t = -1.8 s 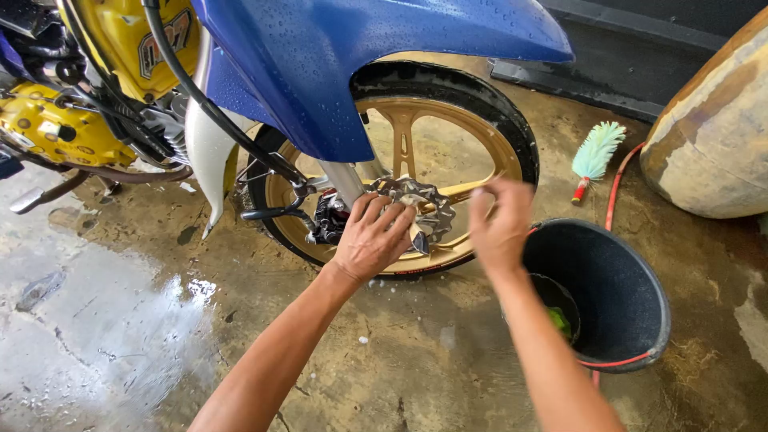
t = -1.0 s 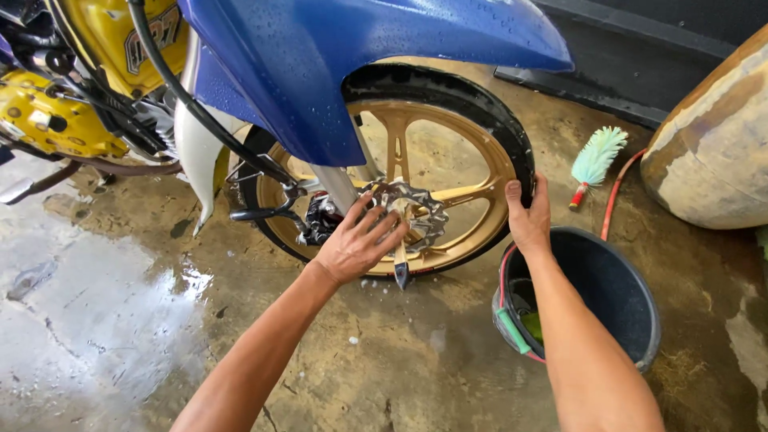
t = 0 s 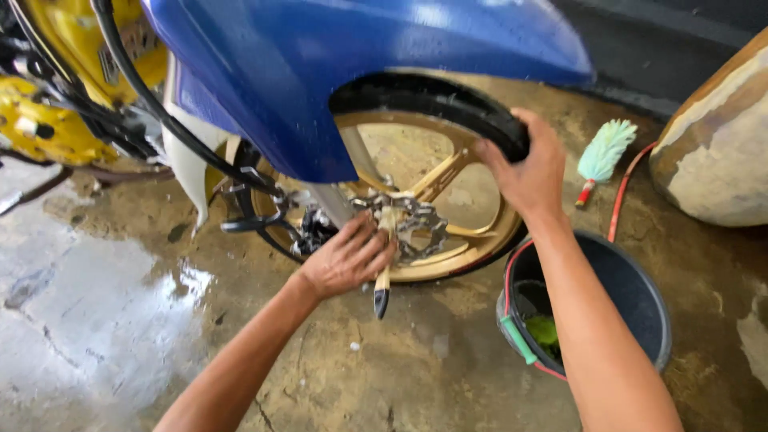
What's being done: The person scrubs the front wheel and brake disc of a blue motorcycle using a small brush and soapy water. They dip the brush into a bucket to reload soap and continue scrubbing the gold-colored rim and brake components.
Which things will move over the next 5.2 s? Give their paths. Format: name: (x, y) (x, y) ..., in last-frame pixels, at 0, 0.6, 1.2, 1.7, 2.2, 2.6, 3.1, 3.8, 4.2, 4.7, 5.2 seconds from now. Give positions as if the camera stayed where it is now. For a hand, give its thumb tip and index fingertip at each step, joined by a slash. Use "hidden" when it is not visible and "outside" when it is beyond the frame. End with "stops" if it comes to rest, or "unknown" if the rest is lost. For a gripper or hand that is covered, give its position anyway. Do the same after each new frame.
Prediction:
small wooden-handled paintbrush: (385, 264) (383, 273) (396, 276) (406, 274) (425, 260) (430, 239) (428, 234) (405, 242) (423, 237) (415, 239) (414, 236)
left hand: (383, 254)/(392, 240) (383, 257)/(392, 244) (385, 264)/(397, 252) (395, 263)/(407, 253) (384, 247)/(389, 237) (357, 254)/(373, 231) (355, 258)/(370, 227) (355, 260)/(372, 231) (353, 261)/(371, 231) (349, 252)/(370, 235) (352, 251)/(368, 238)
right hand: (476, 143)/(508, 113) (516, 179)/(526, 192) (451, 132)/(491, 97) (450, 218)/(444, 204) (415, 266)/(416, 255) (409, 239)/(419, 226) (415, 233)/(420, 226) (404, 243)/(392, 229) (406, 234)/(414, 225) (405, 242)/(404, 230) (408, 239)/(410, 226)

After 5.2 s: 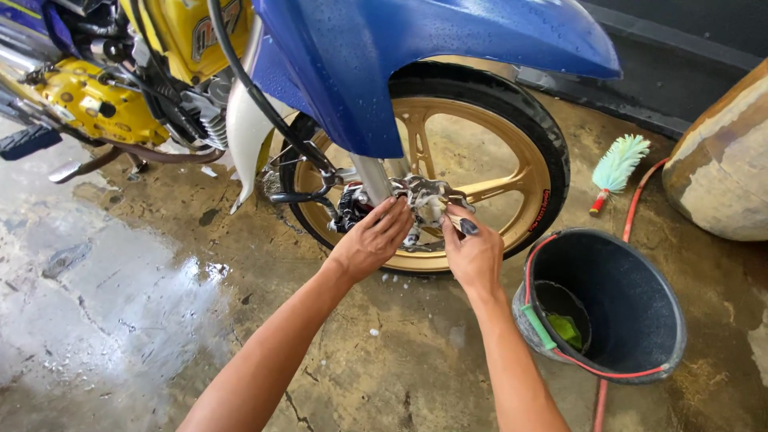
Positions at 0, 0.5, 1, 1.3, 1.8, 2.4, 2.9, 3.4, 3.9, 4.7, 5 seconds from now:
small wooden-handled paintbrush: (450, 217) (464, 234) (446, 219) (436, 219) (451, 224) (451, 236) (454, 242) (458, 221) (443, 225) stops
right hand: (444, 220)/(446, 208) (446, 235)/(449, 221) (435, 218)/(437, 212) (430, 218)/(429, 211) (438, 222)/(441, 210) (436, 232)/(440, 225) (446, 233)/(444, 220) (446, 222)/(453, 213) (434, 225)/(435, 216) (427, 221)/(428, 208) (434, 225)/(430, 207)

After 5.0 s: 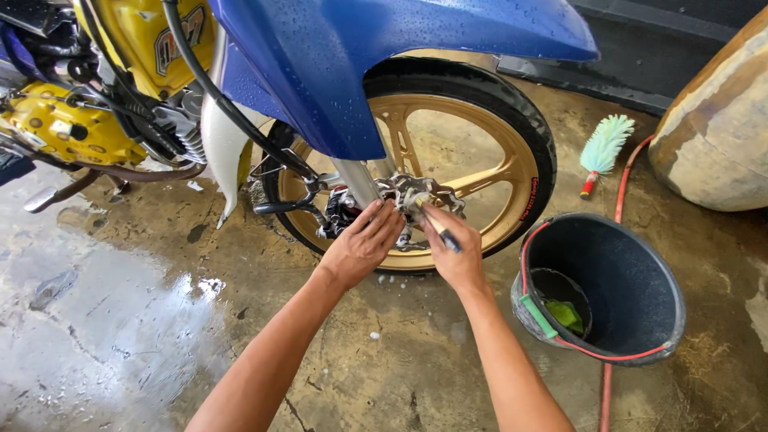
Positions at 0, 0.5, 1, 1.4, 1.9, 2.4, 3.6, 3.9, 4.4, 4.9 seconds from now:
small wooden-handled paintbrush: (433, 223) (449, 223) (459, 219) (458, 215) (428, 237) (457, 261) (449, 233) (450, 231) (463, 228) (457, 226)
right hand: (426, 223)/(420, 205) (432, 219)/(432, 209) (444, 217)/(443, 216) (445, 209)/(446, 205) (414, 234)/(421, 239) (444, 247)/(443, 248) (431, 228)/(439, 221) (430, 226)/(437, 219) (442, 219)/(449, 213) (440, 223)/(446, 216)

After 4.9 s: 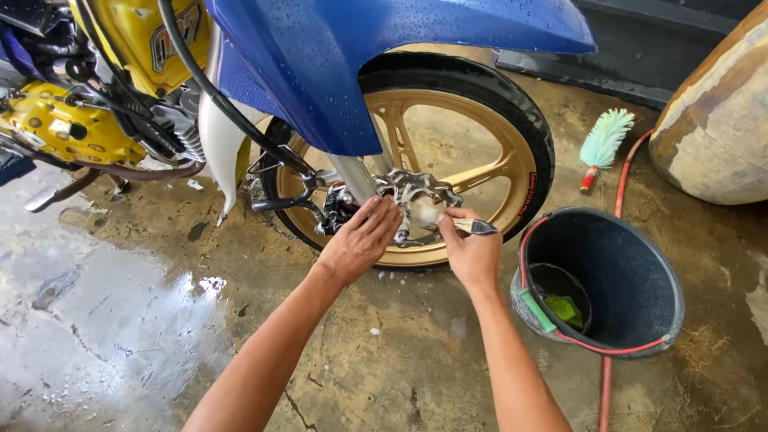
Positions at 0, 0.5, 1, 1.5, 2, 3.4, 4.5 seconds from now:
small wooden-handled paintbrush: (456, 222) (455, 220) (451, 216) (449, 215) (449, 213) (464, 240) (446, 229)
right hand: (439, 219)/(445, 212) (437, 213)/(440, 206) (435, 209)/(441, 199) (436, 211)/(442, 205) (427, 209)/(431, 199) (450, 230)/(452, 223) (424, 223)/(426, 214)

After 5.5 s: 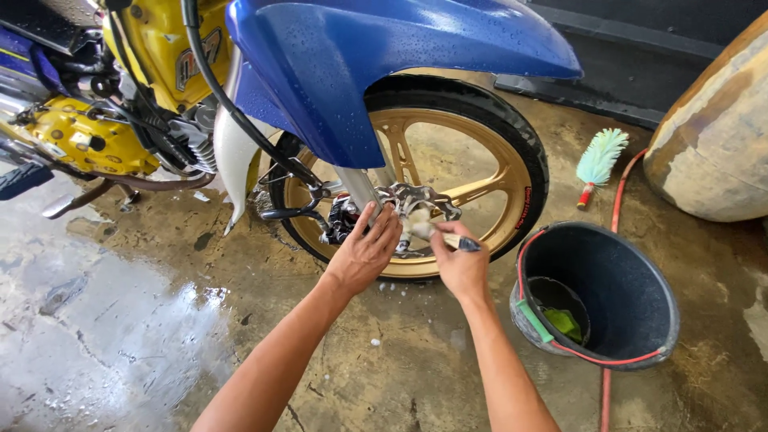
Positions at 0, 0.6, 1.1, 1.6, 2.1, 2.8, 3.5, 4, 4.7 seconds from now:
small wooden-handled paintbrush: (444, 238) (452, 224) (445, 225) (447, 224) (443, 226) (433, 231) (448, 236) (442, 246) (436, 238)
right hand: (427, 233)/(429, 226) (440, 219)/(442, 214) (433, 222)/(433, 215) (436, 222)/(439, 215) (429, 227)/(429, 214) (423, 230)/(419, 218) (431, 233)/(430, 222) (439, 251)/(423, 246) (422, 234)/(417, 222)

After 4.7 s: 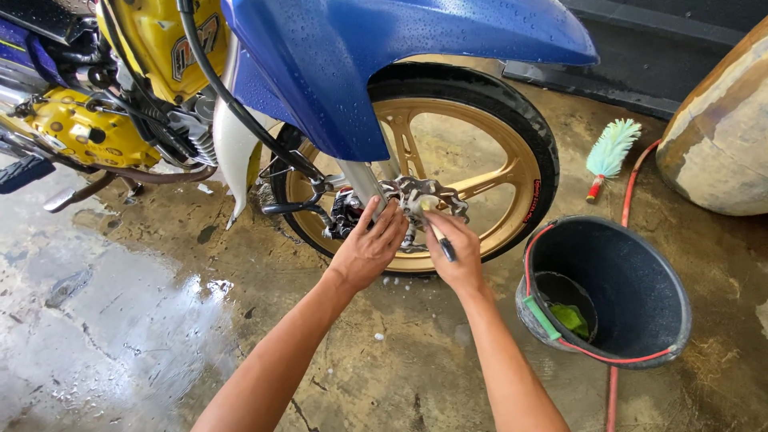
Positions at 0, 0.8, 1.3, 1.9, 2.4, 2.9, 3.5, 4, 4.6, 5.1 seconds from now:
small wooden-handled paintbrush: (438, 232) (438, 231) (438, 231) (459, 234) (448, 244) (446, 239) (439, 239) (432, 183) (427, 165) (411, 173)
left hand: (389, 235)/(402, 220) (392, 234)/(404, 221) (390, 235)/(403, 220) (390, 233)/(402, 219) (386, 236)/(403, 218) (385, 237)/(400, 219) (384, 237)/(398, 217) (387, 219)/(388, 175) (385, 215)/(386, 172) (383, 214)/(384, 174)
right hand: (423, 228)/(418, 215) (426, 230)/(420, 220) (424, 233)/(421, 224) (446, 236)/(444, 228) (435, 242)/(433, 230) (431, 236)/(427, 228) (423, 242)/(418, 232) (423, 189)/(418, 178) (410, 164)/(407, 151) (403, 176)/(396, 165)

